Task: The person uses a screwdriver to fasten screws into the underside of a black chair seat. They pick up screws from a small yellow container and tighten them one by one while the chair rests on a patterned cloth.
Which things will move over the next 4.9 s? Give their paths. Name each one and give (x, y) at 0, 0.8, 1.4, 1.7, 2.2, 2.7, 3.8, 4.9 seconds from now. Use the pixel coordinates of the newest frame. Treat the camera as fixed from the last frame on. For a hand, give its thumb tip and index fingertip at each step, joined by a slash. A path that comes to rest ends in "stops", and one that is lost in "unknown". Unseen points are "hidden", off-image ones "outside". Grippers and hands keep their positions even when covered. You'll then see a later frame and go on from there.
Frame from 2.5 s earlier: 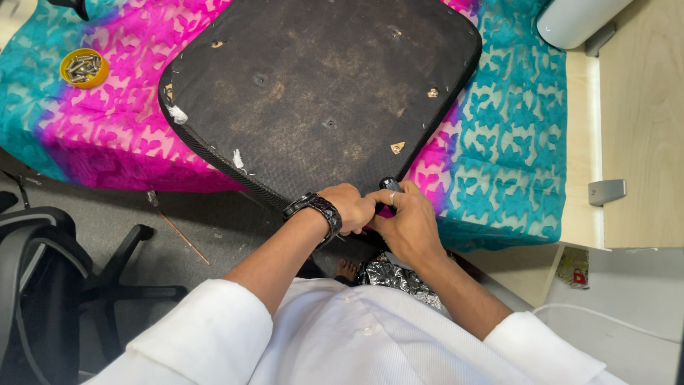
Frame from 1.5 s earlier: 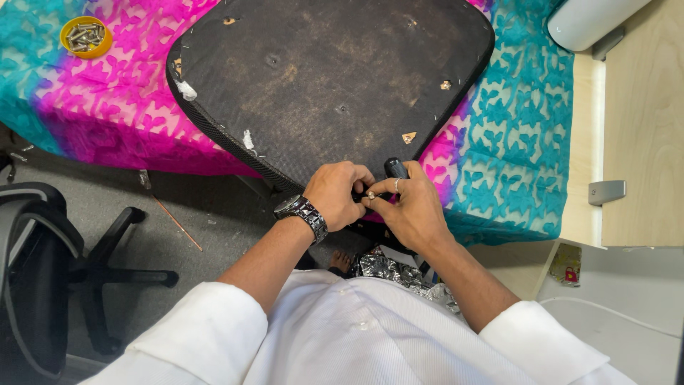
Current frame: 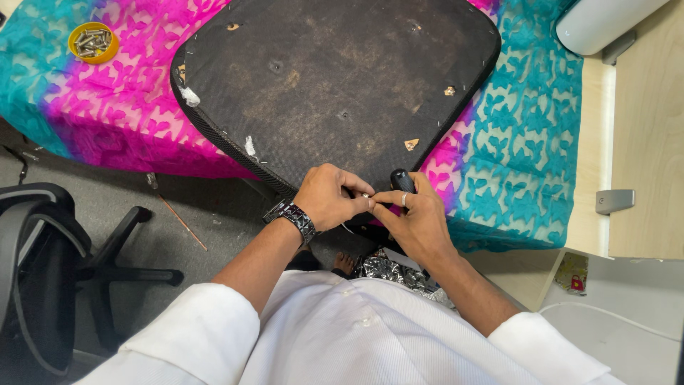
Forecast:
black-handled screwdriver: (403, 184) (391, 136) (323, 137) (309, 137) (316, 128) (328, 130) (483, 165) (553, 157)
small silver screw: (366, 197) (350, 141) (206, 72) (146, 61) hidden hidden hidden hidden
left hand: (368, 204)/(370, 192) (358, 143)/(363, 147) (217, 74)/(207, 75) (157, 60)/(152, 61) (150, 79)/(148, 73) (280, 124)/(296, 141) (358, 161)/(368, 166) (429, 187)/(434, 158)
right hand: (374, 208)/(375, 194) (358, 158)/(362, 148) (299, 132)/(323, 97) (283, 134)/(306, 106) (296, 125)/(323, 101) (344, 90)/(373, 98) (461, 144)/(469, 174) (549, 145)/(560, 149)

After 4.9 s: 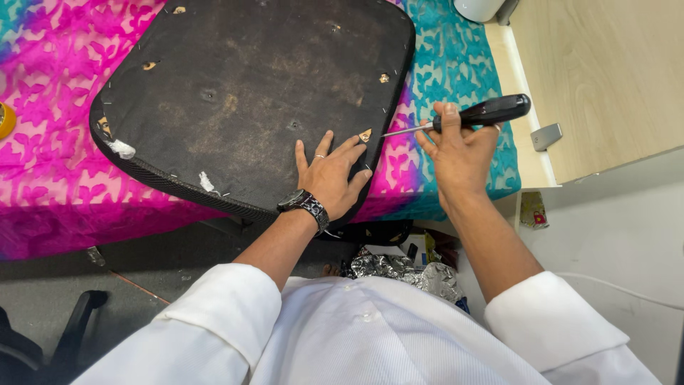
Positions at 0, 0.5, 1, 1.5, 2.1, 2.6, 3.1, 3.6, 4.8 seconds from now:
black-handled screwdriver: (457, 119) (429, 103) (412, 85) (404, 82) (411, 83) (405, 84) (402, 86) (396, 82) (407, 88)
left hand: (365, 174)/(362, 146) (374, 181)/(371, 144) (376, 181)/(373, 144) (381, 140)/(374, 133) (380, 145)/(377, 143) (378, 145)/(376, 144) (378, 145)/(375, 144) (377, 145)/(374, 143) (365, 148)/(370, 143)
right hand: (450, 109)/(461, 110) (411, 99)/(423, 102) (391, 92)/(401, 86) (381, 98)/(402, 78) (391, 61)/(414, 21) (390, 69)/(418, 32) (389, 72)/(408, 39) (373, 73)/(395, 42) (402, 77)/(420, 43)

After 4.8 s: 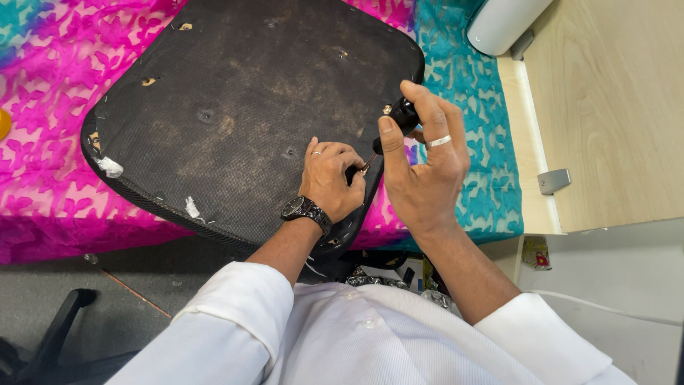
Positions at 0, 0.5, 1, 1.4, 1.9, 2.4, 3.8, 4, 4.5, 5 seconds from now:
black-handled screwdriver: (391, 129) (394, 134) (391, 131) (383, 124) (372, 127) (369, 123) (372, 117) (370, 118) (365, 121) (353, 122)
small silver screw: (363, 170) (365, 168) (357, 164) (350, 153) (340, 156) (338, 156) hidden hidden (343, 161) (324, 156)
left hand: (355, 176)/(361, 170) (359, 175)/(363, 168) (355, 190)/(363, 172) (361, 197)/(368, 165) (358, 200)/(367, 168) (356, 201)/(365, 168) (363, 198)/(371, 167) (364, 197)/(371, 167) (357, 200)/(366, 170) (343, 197)/(353, 168)
right hand: (387, 118)/(406, 85) (385, 118)/(405, 91) (394, 107)/(408, 81) (386, 103)/(405, 74) (373, 100)/(395, 71) (369, 93)/(390, 64) (360, 98)/(379, 71) (357, 97)/(374, 70) (354, 97)/(371, 71) (349, 99)/(369, 72)

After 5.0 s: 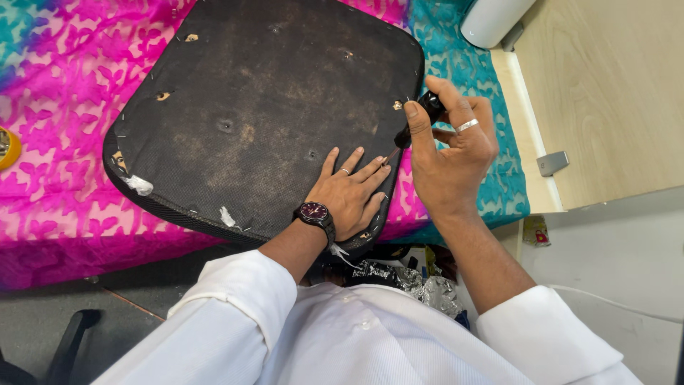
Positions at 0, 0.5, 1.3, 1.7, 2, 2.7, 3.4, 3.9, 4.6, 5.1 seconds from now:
black-handled screwdriver: (411, 128) (392, 125) (379, 119) (383, 119) (383, 122) (382, 123) (377, 119) (388, 121) (397, 118) (403, 125)
small silver screw: (385, 161) (368, 158) (358, 152) (359, 151) (361, 154) (362, 153) (359, 154) (361, 154) (369, 153) (382, 158)
left hand: (382, 197)/(387, 168) (380, 195)/(383, 164) (376, 196)/(380, 165) (376, 198)/(380, 166) (377, 197)/(381, 165) (377, 198)/(381, 166) (375, 199)/(379, 167) (371, 198)/(376, 166) (374, 197)/(379, 165) (372, 182)/(369, 163)
right hand: (408, 106)/(429, 80) (389, 97)/(408, 72) (372, 89)/(392, 65) (379, 89)/(399, 64) (376, 93)/(395, 68) (378, 93)/(397, 68) (372, 88)/(389, 63) (388, 90)/(408, 66) (396, 84)/(416, 60) (401, 104)/(418, 68)

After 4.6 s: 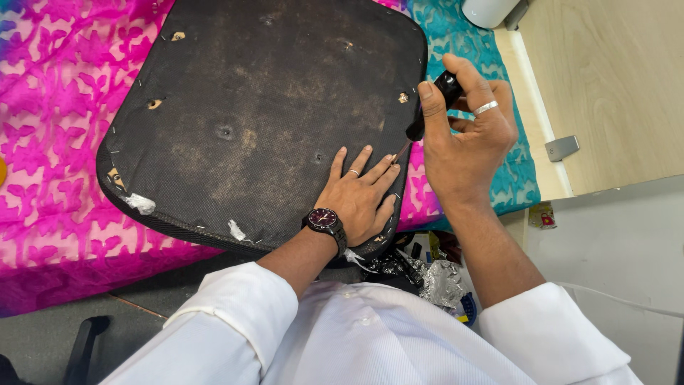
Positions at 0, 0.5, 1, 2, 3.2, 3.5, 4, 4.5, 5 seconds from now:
black-handled screwdriver: (423, 121) (434, 130) (456, 126) (448, 114) (454, 132) (450, 130) (437, 130) (440, 131) (436, 136)
small silver screw: (393, 158) (410, 165) (392, 159) (398, 157) (398, 154) (397, 154) (395, 154) (396, 155) (393, 160)
left hand: (391, 199)/(395, 165) (388, 182)/(384, 163) (391, 167)/(385, 157) stops
right hand: (424, 85)/(446, 59) (432, 108)/(452, 70) (464, 113)/(476, 75) (466, 89)/(473, 52) (466, 104)/(494, 70) (463, 102)/(484, 71) (448, 103)/(463, 76) (453, 109)/(472, 80) (444, 116)/(467, 84)

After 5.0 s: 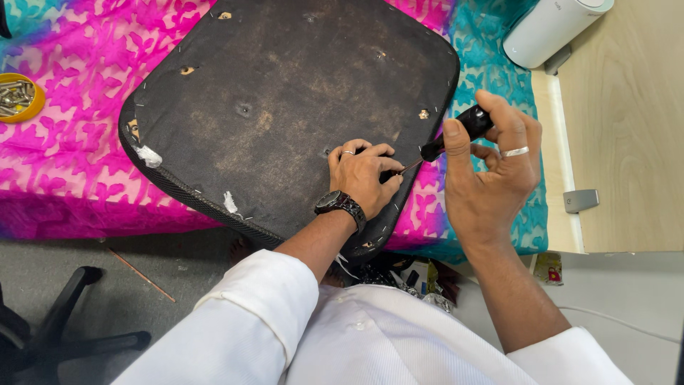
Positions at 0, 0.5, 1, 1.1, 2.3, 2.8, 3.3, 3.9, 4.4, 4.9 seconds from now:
right hand: (451, 125)/(478, 97) (464, 118)/(487, 89) (468, 117)/(481, 86) (452, 115)/(473, 87) (469, 115)/(490, 86) (476, 114)/(500, 79) (471, 117)/(490, 93) (487, 114)/(496, 87) (465, 110)/(485, 86) (484, 108)/(492, 79)

